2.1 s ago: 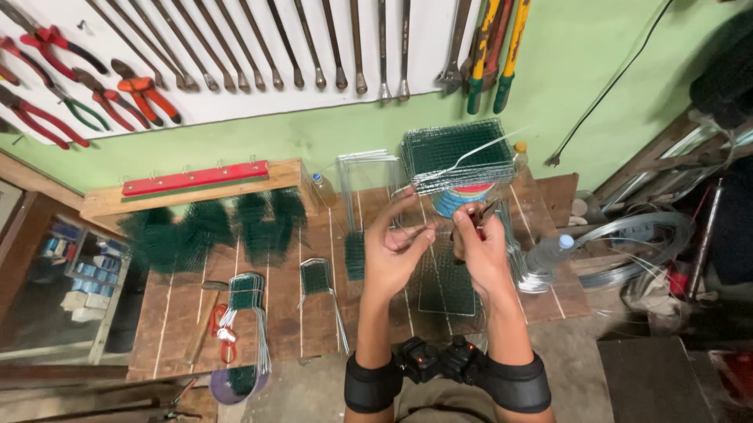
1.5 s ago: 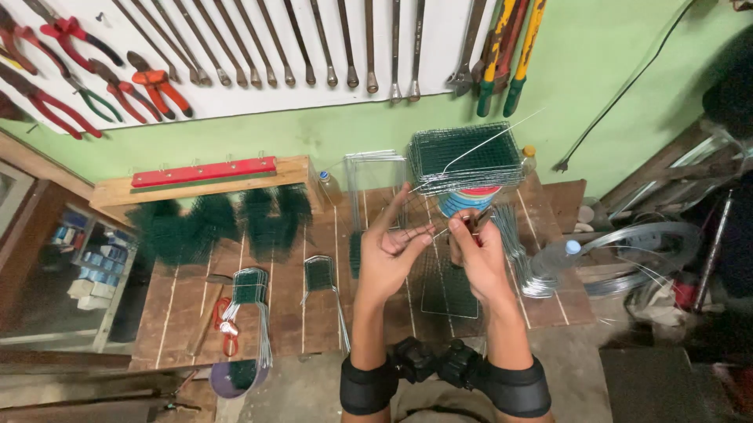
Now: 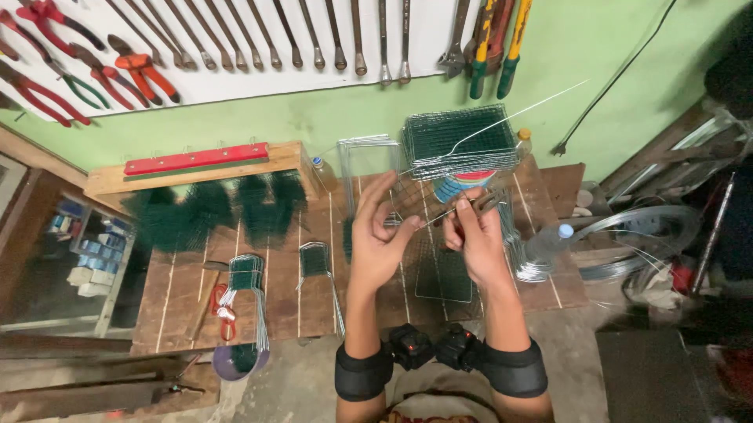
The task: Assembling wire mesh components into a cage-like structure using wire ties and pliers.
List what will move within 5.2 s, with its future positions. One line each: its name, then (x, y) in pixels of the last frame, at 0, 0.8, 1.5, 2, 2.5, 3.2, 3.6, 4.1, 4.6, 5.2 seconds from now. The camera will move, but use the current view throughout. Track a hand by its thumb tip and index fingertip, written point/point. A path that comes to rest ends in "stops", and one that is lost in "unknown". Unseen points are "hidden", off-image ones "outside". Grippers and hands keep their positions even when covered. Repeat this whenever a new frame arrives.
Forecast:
red-handled long-nose pliers: (480, 208) (478, 208) (477, 210) (482, 216) (484, 214) (486, 209) (484, 216) (486, 229) (498, 229) (495, 230)
left hand: (414, 220)/(395, 175) (423, 223)/(409, 184) (423, 225)/(401, 183) (411, 224)/(389, 182) (421, 232)/(394, 181) (418, 219)/(416, 203) (408, 218)/(413, 205) (403, 228)/(398, 202) (417, 243)/(406, 201) (416, 234)/(406, 208)
right hand: (461, 202)/(458, 205) (460, 201)/(457, 207) (461, 201)/(455, 214) (461, 208)/(456, 204) (463, 206)/(461, 210) (466, 200)/(461, 204) (462, 205)/(457, 204) (462, 218)/(460, 212) (475, 221)/(472, 213) (476, 222)/(476, 213)

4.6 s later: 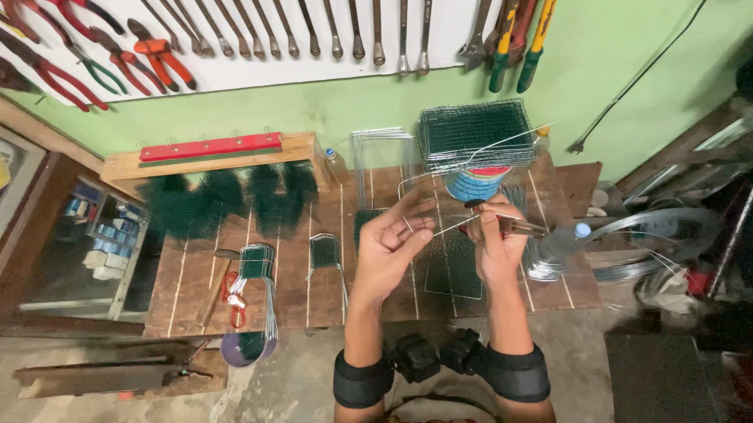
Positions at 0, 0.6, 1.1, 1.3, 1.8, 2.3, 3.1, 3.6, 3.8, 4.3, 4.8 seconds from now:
red-handled long-nose pliers: (511, 224) (507, 225) (503, 221) (501, 222) (500, 221) (502, 217) (482, 227) (481, 225) (484, 224) (490, 227) (488, 221)
left hand: (428, 235)/(419, 193) (428, 227)/(418, 200) (432, 230)/(424, 197) (433, 229)/(423, 186) (434, 227)/(423, 183) (437, 231)/(422, 182) (431, 229)/(410, 179) (431, 237)/(415, 182) (437, 240)/(421, 187) (442, 231)/(420, 182) (441, 228)/(423, 184)
right hand: (487, 215)/(485, 208) (489, 216)/(488, 208) (479, 213)/(478, 209) (478, 213)/(475, 211) (479, 213)/(475, 213) (478, 206)/(476, 205) (453, 229)/(450, 217) (451, 228)/(457, 222) (452, 226)/(470, 217) (457, 221)/(462, 221) (459, 219)/(458, 213)

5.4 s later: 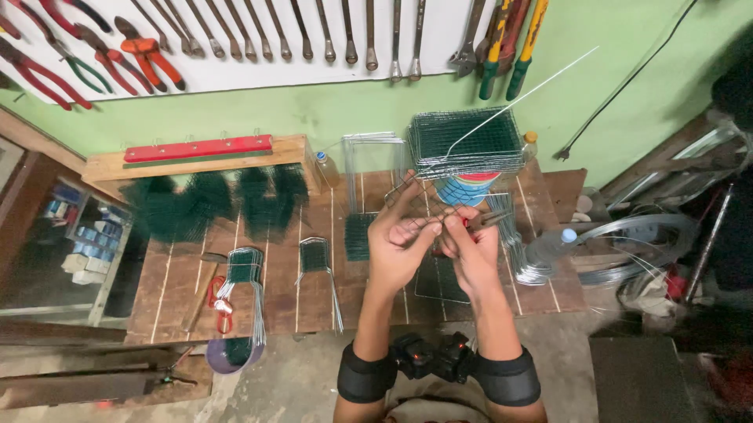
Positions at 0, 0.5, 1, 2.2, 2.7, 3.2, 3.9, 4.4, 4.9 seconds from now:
green mesh panel on bent wire frame: (428, 197) (416, 198) (419, 197) (436, 207) (432, 196) (438, 212) (424, 197) (416, 199) (415, 203)
red-handled long-nose pliers: (482, 221) (477, 212) (477, 214) (464, 210) (483, 216) (477, 214) (470, 213) (460, 223) (455, 227)
left hand: (435, 225)/(418, 184) (421, 221)/(402, 179) (422, 222)/(402, 181) (431, 238)/(423, 189) (433, 222)/(417, 195) (435, 225)/(436, 217) (431, 223)/(414, 183) (425, 229)/(401, 184) (422, 234)/(400, 187)
right hand: (451, 218)/(455, 220) (448, 219)/(445, 216) (437, 222)/(442, 222) (446, 239)/(463, 216) (452, 223)/(452, 217) (454, 223)/(444, 242) (452, 224)/(447, 245) (444, 230)/(453, 228) (447, 235)/(450, 224)

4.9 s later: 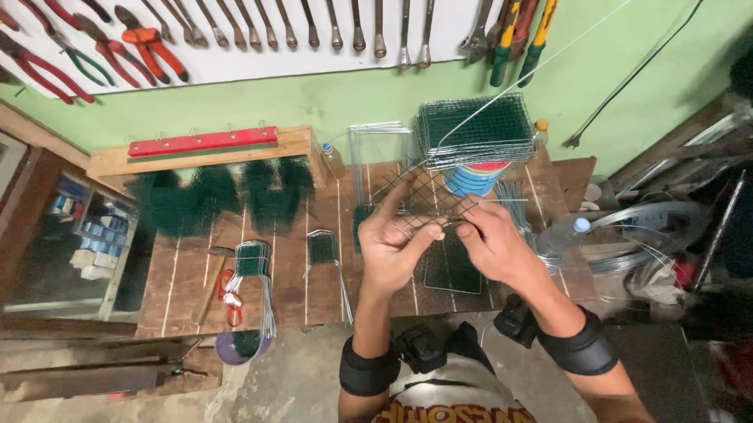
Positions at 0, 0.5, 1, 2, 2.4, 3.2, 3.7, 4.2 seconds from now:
green mesh panel on bent wire frame: (426, 195) (437, 198) (429, 190) (471, 184) stops
red-handled long-nose pliers: (466, 219) (470, 216) (479, 210) (502, 209) (502, 213) (494, 215) (507, 215) (505, 215)
left hand: (434, 226)/(410, 178) (441, 230)/(421, 179) (440, 217)/(413, 166) (439, 215)/(429, 188) (434, 208)/(425, 187) (435, 214)/(425, 182) (440, 210)/(439, 197) (451, 217)/(452, 200)
right hand: (458, 227)/(461, 215) (452, 228)/(470, 203) (460, 209)/(457, 205) (476, 197)/(474, 204) (478, 198)/(473, 204) (469, 202)/(467, 216) (481, 198)/(479, 215) (483, 199)/(478, 210)

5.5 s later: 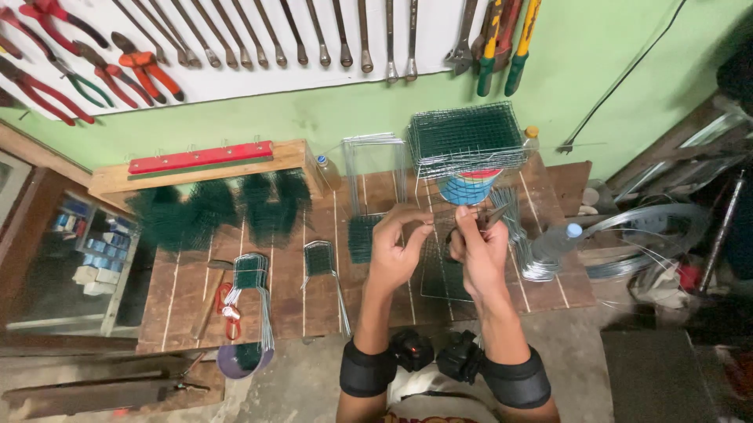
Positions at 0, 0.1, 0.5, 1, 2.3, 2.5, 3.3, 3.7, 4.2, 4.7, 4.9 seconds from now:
green mesh panel on bent wire frame: (456, 189) (455, 190) (452, 191) (457, 194) (455, 192) (454, 190) (448, 189) (425, 169) (429, 160) stops
red-handled long-nose pliers: (487, 219) (486, 219) (480, 221) (483, 223) (481, 223) (480, 224) (473, 222) (451, 181) (449, 185) (455, 184) (456, 184)
left hand: (427, 226)/(427, 217) (428, 225)/(431, 220) (427, 226)/(432, 217) (428, 227)/(430, 219) (433, 222)/(416, 198) (434, 223)/(410, 191) (427, 221)/(408, 201) (417, 187)/(415, 169) (420, 185)/(418, 164) (425, 181)/(424, 164) (427, 182)/(426, 166)
right hand: (463, 211)/(460, 224) (461, 211)/(461, 226) (451, 220)/(453, 229) (452, 220)/(456, 219) (452, 216)/(453, 221) (453, 216)/(454, 224) (444, 217)/(446, 219) (428, 186)/(434, 190) (427, 178)/(437, 183) (432, 176)/(439, 180) (434, 178)/(439, 182)

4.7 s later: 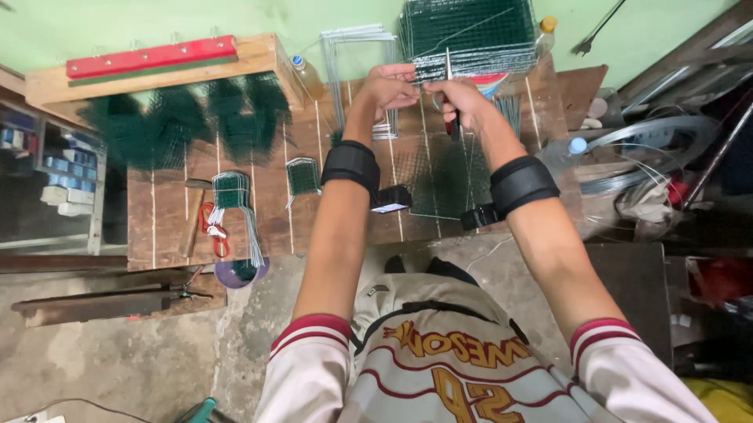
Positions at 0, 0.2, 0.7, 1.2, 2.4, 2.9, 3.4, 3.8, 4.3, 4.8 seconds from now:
green mesh panel on bent wire frame: (428, 63) (429, 62) (436, 62) (442, 56) (463, 113) (470, 134) (478, 135) (480, 142) (466, 148) (476, 160)
red-handled long-nose pliers: (451, 94) (452, 93) (458, 94) (465, 86) (509, 130) (505, 168) (500, 173) (495, 178) (500, 177) (492, 172)
left hand: (416, 90)/(416, 67) (418, 91)/(418, 69) (423, 88)/(422, 71) (427, 81)/(426, 65) (458, 144)/(450, 98) (470, 174)/(452, 122) (471, 180)/(451, 135) (465, 184)/(454, 136) (459, 198)/(442, 140) (472, 214)/(463, 150)
right hand: (425, 83)/(432, 89) (427, 86)/(432, 92) (432, 83)/(437, 89) (439, 78)/(446, 84) (482, 127)/(478, 132) (518, 164)/(501, 160) (498, 179)/(495, 166) (484, 185)/(489, 169) (466, 192)/(480, 178) (469, 200)/(485, 165)

